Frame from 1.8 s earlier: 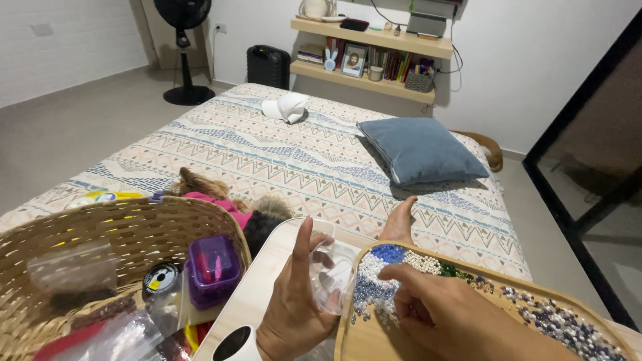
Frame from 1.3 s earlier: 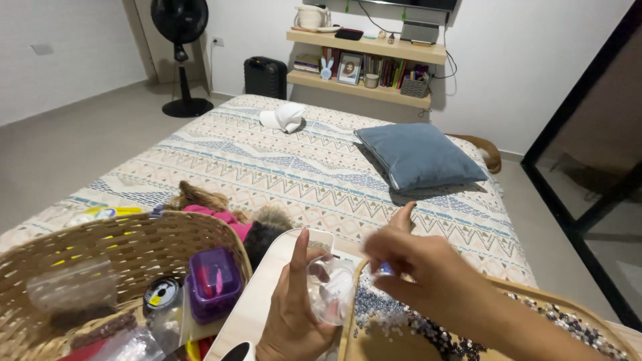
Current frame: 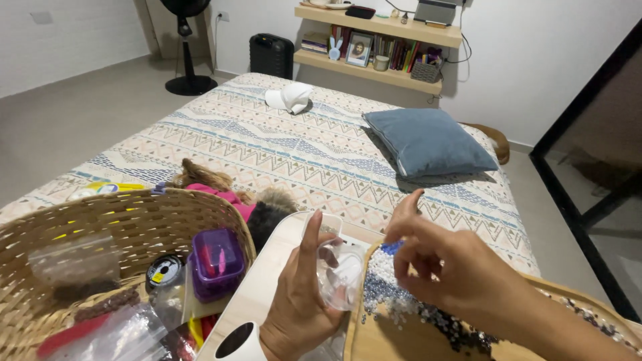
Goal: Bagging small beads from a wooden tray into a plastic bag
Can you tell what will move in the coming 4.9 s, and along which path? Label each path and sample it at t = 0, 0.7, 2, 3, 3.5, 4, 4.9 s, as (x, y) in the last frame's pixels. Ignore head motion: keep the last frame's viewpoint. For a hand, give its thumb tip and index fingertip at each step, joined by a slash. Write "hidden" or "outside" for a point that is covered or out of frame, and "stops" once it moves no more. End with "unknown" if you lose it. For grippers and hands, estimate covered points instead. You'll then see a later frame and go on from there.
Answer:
small clear plastic container: (340, 275) (340, 276) (338, 272) (337, 277) (339, 269) (335, 271) (328, 263)
left hand: (339, 293)/(315, 216) (341, 295)/(318, 216) (352, 296)/(315, 214) (353, 291)/(315, 214) (352, 287)/(318, 209) (340, 286)/(313, 207) (333, 284)/(309, 206)
right hand: (398, 281)/(387, 251) (412, 317)/(385, 290) (366, 299)/(339, 288) outside outside outside outside/(454, 354)

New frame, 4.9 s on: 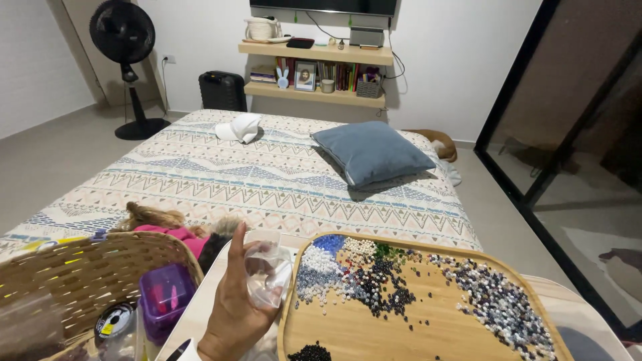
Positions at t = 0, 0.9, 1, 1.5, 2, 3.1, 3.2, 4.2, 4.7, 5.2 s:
small clear plastic container: (267, 275) (274, 280) (273, 283) (274, 282) (276, 284) (276, 285) (278, 287) stops
left hand: (276, 294)/(241, 224) (278, 300)/(249, 227) (280, 301)/(248, 227) (284, 303)/(249, 228) (284, 302)/(251, 231) (277, 299)/(253, 232) (278, 299)/(253, 233) (274, 301)/(254, 237) (282, 314)/(254, 240) (275, 305)/(258, 239)
right hand: outside/(400, 340) (372, 293)/(339, 269) (367, 289)/(335, 261) (360, 300)/(327, 268) (344, 296)/(328, 259) (333, 298)/(307, 257) (334, 300)/(305, 259) (324, 295)/(301, 244) (334, 330)/(338, 315) (316, 288)/(300, 272)

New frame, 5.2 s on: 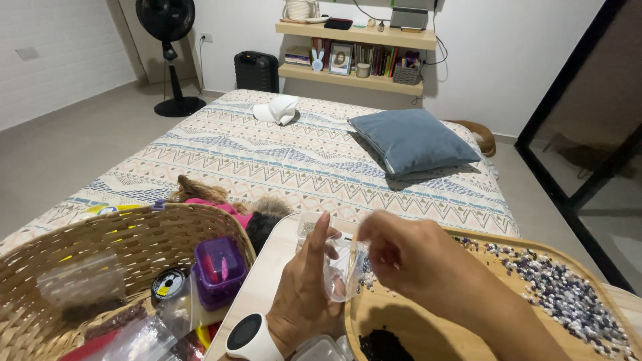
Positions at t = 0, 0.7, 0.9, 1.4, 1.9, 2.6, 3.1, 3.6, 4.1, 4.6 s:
small clear plastic container: (342, 269) (339, 269) (337, 261) (334, 250) (338, 252) (334, 263) (337, 267) stops
left hand: (332, 282)/(322, 218) (332, 285)/(320, 217) (331, 289)/(317, 207) (351, 277)/(312, 187) (344, 281)/(311, 191) (334, 279)/(306, 207) (332, 280)/(307, 213) (330, 281)/(311, 215) (336, 279)/(313, 218) (338, 277)/(312, 217)
right hand: (376, 270)/(363, 253) (398, 295)/(396, 293) (395, 296)/(395, 292) (364, 278)/(342, 262) (408, 258)/(398, 251) (396, 283)/(385, 271) (388, 257)/(375, 238) (394, 290)/(374, 272) (398, 284)/(374, 261) (387, 267)/(379, 243)

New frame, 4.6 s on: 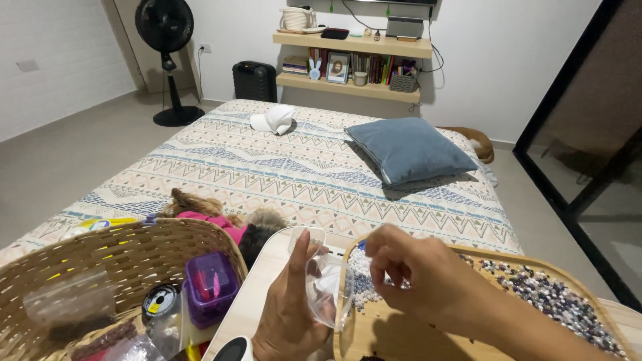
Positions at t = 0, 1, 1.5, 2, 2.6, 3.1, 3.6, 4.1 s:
small clear plastic container: (329, 289) (335, 297) (350, 301) (347, 304) (340, 297) (328, 292) stops
left hand: (329, 295)/(300, 235) (341, 295)/(313, 242) (348, 317)/(342, 257) (348, 313)/(354, 269) (338, 302)/(323, 248) (325, 296)/(303, 236) stops
right hand: (377, 286)/(368, 261) (344, 272)/(342, 254) (379, 316)/(390, 315) (373, 315)/(380, 318) (366, 315)/(363, 320) (383, 317)/(384, 326) (371, 328)/(383, 323) (337, 272)/(336, 264)

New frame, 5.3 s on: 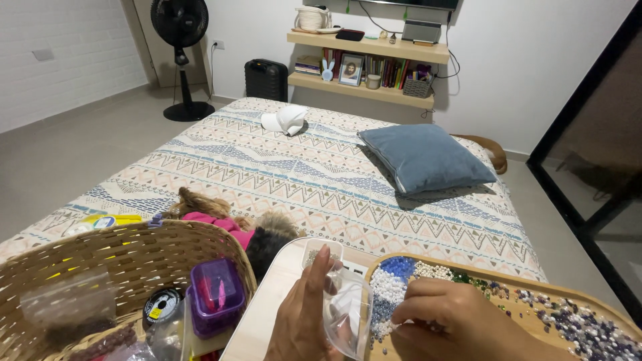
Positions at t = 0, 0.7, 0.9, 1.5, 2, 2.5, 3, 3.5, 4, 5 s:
right hand: (393, 325)/(396, 332) (387, 327)/(391, 334) (357, 299)/(355, 300) (398, 331)/(406, 346) (404, 333)/(404, 336) (391, 332)/(396, 340) (394, 313)/(397, 320) (395, 334)/(396, 345) (392, 308)/(389, 316) (393, 327)/(384, 333)

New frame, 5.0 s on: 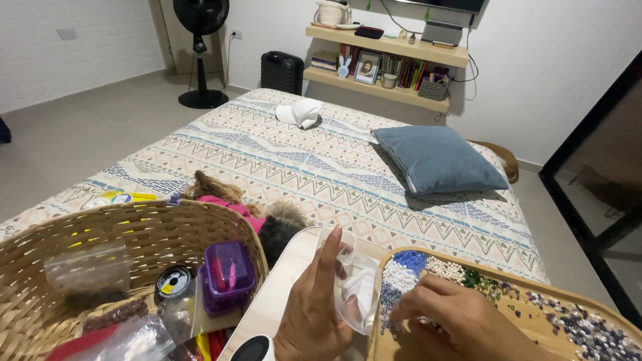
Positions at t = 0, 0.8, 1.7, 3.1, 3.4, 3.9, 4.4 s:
right hand: (406, 316)/(397, 321) (424, 341)/(431, 334) (397, 283)/(399, 270) (409, 339)/(411, 318) (407, 325)/(398, 306) (420, 327)/(413, 316) (399, 296)/(393, 284)

